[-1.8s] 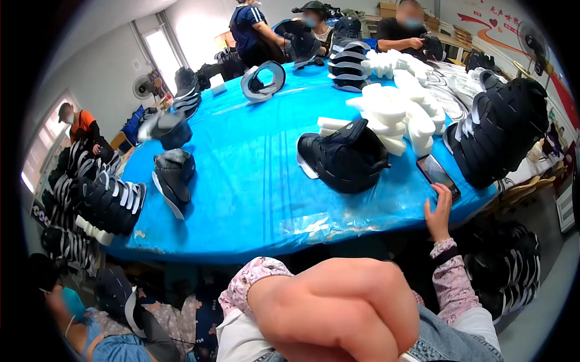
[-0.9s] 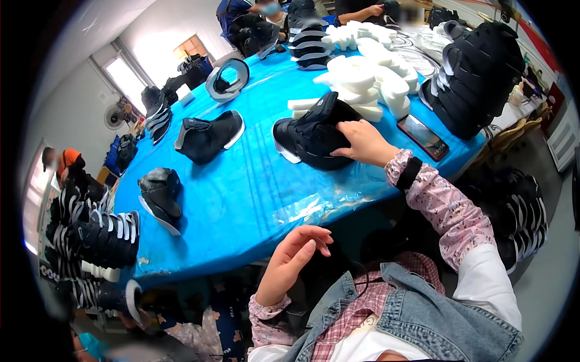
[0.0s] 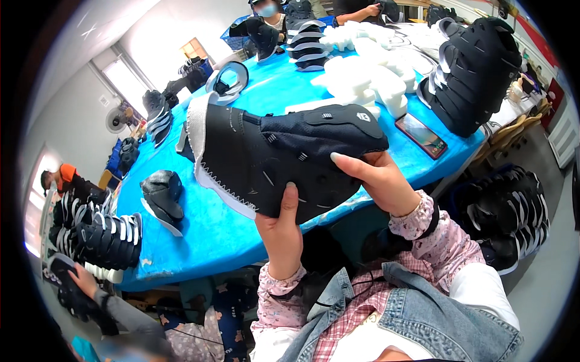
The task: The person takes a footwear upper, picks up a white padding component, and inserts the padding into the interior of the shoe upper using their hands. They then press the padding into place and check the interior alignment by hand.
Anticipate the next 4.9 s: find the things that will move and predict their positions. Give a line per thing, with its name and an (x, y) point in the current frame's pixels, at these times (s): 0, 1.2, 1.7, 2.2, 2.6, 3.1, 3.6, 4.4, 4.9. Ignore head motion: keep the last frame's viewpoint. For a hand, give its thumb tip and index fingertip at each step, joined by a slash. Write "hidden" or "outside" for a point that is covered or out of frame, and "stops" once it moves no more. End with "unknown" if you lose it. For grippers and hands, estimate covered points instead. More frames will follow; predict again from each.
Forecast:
black shoe upper: (285, 158) (324, 140) (327, 172) (309, 167) (325, 152) (281, 168) (292, 171) (303, 154) hidden
left hand: (290, 190)/(279, 170) (298, 197)/(257, 162) (267, 184)/(270, 180) (248, 184)/(252, 171) (263, 179)/(236, 165) (312, 189)/(300, 176) (330, 208)/(322, 187) (318, 193)/(308, 175) (286, 202)/(285, 192)
right hand: (338, 163)/(328, 143) (372, 146)/(360, 148) (369, 119)/(374, 139) (396, 154)/(366, 180) (388, 150)/(366, 136) (339, 182)/(343, 164) (332, 188)/(330, 168) (348, 195)/(359, 169) unknown

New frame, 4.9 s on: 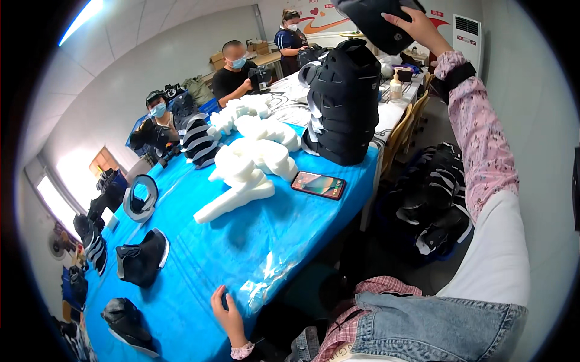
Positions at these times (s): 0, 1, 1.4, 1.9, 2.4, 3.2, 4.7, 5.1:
black shoe upper: (379, 20) (351, 52) (348, 54) (357, 54) (370, 49) hidden hidden hidden
stack of nested black shoe uppers: (343, 104) (343, 104) (343, 104) (345, 103) (356, 100) (355, 83) (353, 93) (353, 93)
left hand: (229, 297)/(224, 289) (240, 301)/(235, 294) (242, 300)/(237, 293) (240, 302)/(236, 295) (238, 303)/(237, 297) (229, 305)/(228, 300) (228, 303)/(217, 293) (140, 276)/(123, 271)
right hand: (386, 17)/(398, 6) (335, 57)/(359, 51) (343, 61)/(351, 37) (345, 154)/(368, 132) (356, 145)/(369, 132) (369, 128)/(385, 112) (349, 82)/(347, 63) (282, 256)/(274, 245)

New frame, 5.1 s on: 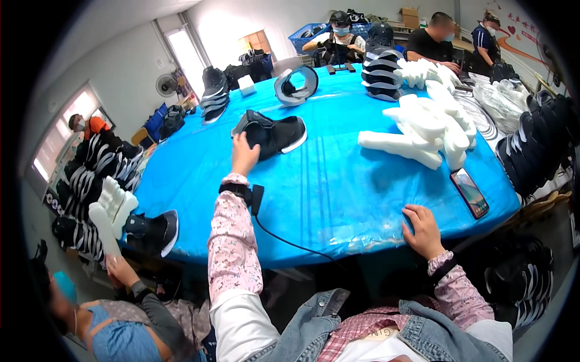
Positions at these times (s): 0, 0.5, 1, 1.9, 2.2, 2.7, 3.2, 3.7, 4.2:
black shoe upper with grey lining: (269, 135) (288, 155) (345, 201) (420, 202) (415, 223) (432, 209) stops
white foam padding: hidden hidden hidden hidden hidden (416, 118) (415, 120) (404, 110) (349, 204)
left hand: (257, 145)/(242, 131) (295, 143)/(281, 118) (298, 203)/(299, 190) (380, 258)/(334, 187) (378, 247)/(361, 196) (389, 212)/(399, 163) (412, 173)/(414, 152) (383, 126)/(375, 98) (357, 236)/(285, 166)
right hand: (405, 225)/(406, 211) (407, 228)/(408, 215) (403, 223)/(406, 205) (382, 279)/(385, 229) (414, 199)/(410, 187) (415, 133)/(419, 126) (427, 118)/(421, 125) (474, 137)/(448, 133) (398, 261)/(394, 233)

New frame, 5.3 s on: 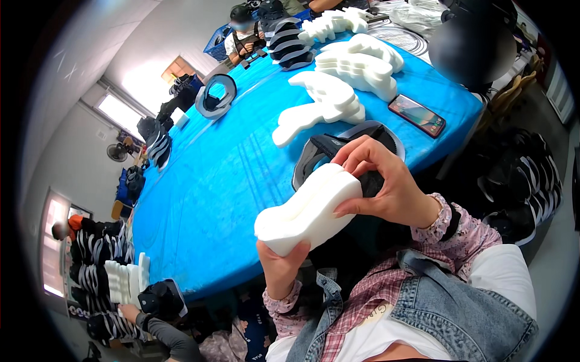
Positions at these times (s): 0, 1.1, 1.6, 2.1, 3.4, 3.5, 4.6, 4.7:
black shoe upper with grey lining: (349, 154) (343, 183) (357, 170) (360, 166) (354, 170) (353, 170) (363, 174) (362, 173)
white foam padding: (308, 210) (297, 150) (350, 123) (337, 154) (331, 158) stops
left hand: (307, 242)/(291, 216) (343, 199)/(283, 175) (350, 191)/(291, 162) (349, 190)/(295, 159) (327, 158)/(323, 151) (323, 156)/(321, 150) (323, 168)/(314, 167) (323, 166)/(315, 166)
right hand: (338, 214)/(346, 167) (289, 154)/(290, 138) (354, 128)/(328, 103) (350, 153)/(327, 148) (346, 155)/(344, 140) (346, 155)/(346, 142) (343, 142)/(341, 132) (343, 140)/(341, 130)

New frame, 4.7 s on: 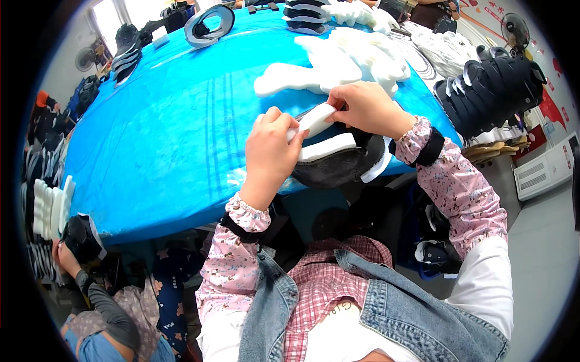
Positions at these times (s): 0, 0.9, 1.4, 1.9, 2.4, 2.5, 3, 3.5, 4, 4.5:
black shoe upper with grey lining: (338, 156) (328, 139) (329, 145) (332, 150) (334, 150) (333, 150) (330, 151) (331, 152) (334, 156) (338, 165)
white foam padding: (314, 131) (320, 161) (314, 153) (313, 122) (316, 122) (316, 122) (312, 123) (315, 123) (314, 132) (315, 141)
left hand: (302, 133)/(294, 129) (302, 165)/(292, 161) (295, 145)/(280, 139) (296, 143)/(304, 121) (302, 135)/(294, 126) (300, 134)/(291, 128) (293, 135)/(288, 128) (296, 138)/(292, 128) (297, 152)/(293, 144) (304, 173)/(303, 154)
right hand: (334, 115)/(335, 105) (355, 146)/(348, 136) (347, 140)/(346, 136) (356, 118)/(345, 102) (346, 120)/(337, 116) (345, 120)/(336, 116) (338, 117)/(338, 122) (340, 123)/(335, 120) (344, 137)/(339, 138) (343, 158)/(342, 140)

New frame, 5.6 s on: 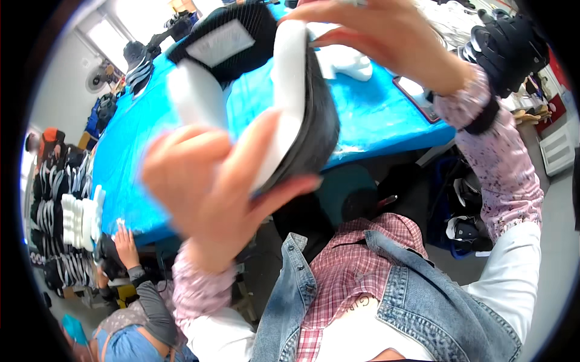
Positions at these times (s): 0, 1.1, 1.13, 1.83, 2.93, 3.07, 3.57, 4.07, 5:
black shoe upper with grey lining: (281, 100) (265, 143) (265, 143) (264, 137) (269, 143) (268, 146) stops
white foam padding: (283, 113) (263, 126) (263, 125) (277, 123) (279, 125) (281, 129) (281, 134) (283, 134) (287, 126)
left hand: (303, 173)/(276, 105) (257, 140)/(235, 112) (258, 140)/(237, 111) (238, 122)/(234, 108) (243, 141)/(238, 120) (268, 150)/(256, 123) (264, 153)/(259, 146) (266, 143)/(262, 127) (271, 124)/(270, 114)
right hand: (327, 47)/(300, 23) (244, 129)/(251, 112) (243, 123)/(252, 114) (251, 109)/(265, 109) (257, 105)/(269, 113) (251, 114)/(263, 120) (258, 117)/(267, 114) (296, 145)/(283, 131) (287, 153)/(288, 128)

